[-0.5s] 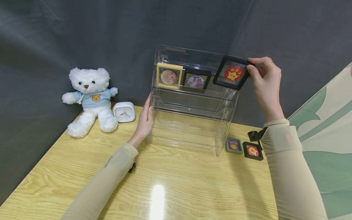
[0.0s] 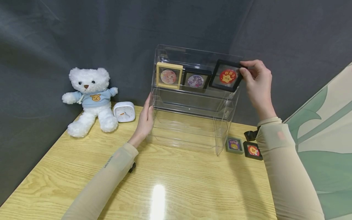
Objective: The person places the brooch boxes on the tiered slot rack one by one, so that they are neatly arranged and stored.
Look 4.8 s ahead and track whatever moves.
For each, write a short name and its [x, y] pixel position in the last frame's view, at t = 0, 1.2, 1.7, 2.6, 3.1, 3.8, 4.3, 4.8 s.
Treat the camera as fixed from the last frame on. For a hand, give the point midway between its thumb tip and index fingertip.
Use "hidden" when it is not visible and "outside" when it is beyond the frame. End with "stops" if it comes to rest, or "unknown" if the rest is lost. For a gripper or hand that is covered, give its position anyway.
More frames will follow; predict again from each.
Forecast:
large black brooch box with red badge: [227, 76] [229, 70] [224, 78] [221, 83] stops
right hand: [244, 66] [245, 60] [239, 68] [236, 76] [239, 77] [249, 129] [243, 140] [245, 139]

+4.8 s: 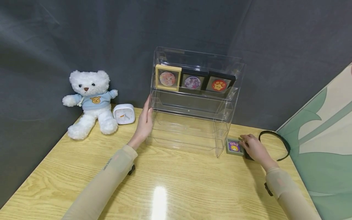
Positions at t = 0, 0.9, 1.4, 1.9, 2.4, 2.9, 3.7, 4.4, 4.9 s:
green brooch box with purple badge: [235, 147] [236, 146] [237, 143] [243, 137] [249, 130] [243, 117] [214, 96] [190, 91] [180, 89]
right hand: [244, 140] [242, 140] [246, 136] [252, 130] [260, 124] [257, 109] [228, 88] [203, 84] [192, 84]

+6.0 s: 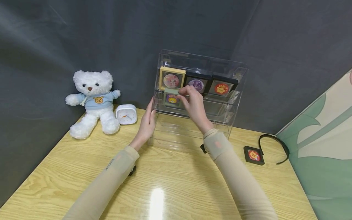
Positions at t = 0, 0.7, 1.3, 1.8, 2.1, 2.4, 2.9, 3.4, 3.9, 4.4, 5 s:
right hand: [182, 95] [176, 99] [177, 99] [207, 101] [241, 109] [264, 131] [264, 146] [262, 148] stops

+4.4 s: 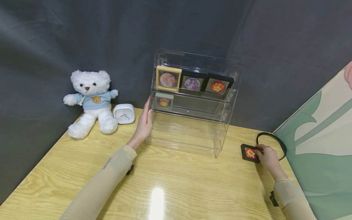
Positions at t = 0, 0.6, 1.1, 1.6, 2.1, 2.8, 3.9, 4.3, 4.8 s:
small black brooch box with red badge: [251, 153] [251, 154] [248, 153] [247, 151] [244, 148] [242, 145] [235, 131] [228, 124] [219, 113]
right hand: [261, 148] [259, 148] [259, 148] [258, 146] [256, 143] [255, 139] [249, 125] [244, 118] [235, 106]

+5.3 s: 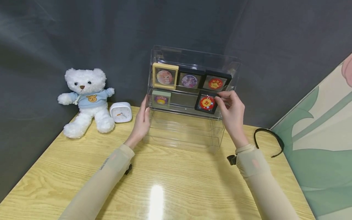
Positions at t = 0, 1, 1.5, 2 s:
small black brooch box with red badge: [207, 102] [192, 96] [188, 98] [182, 101]
right hand: [222, 96] [205, 90] [200, 92] [193, 97]

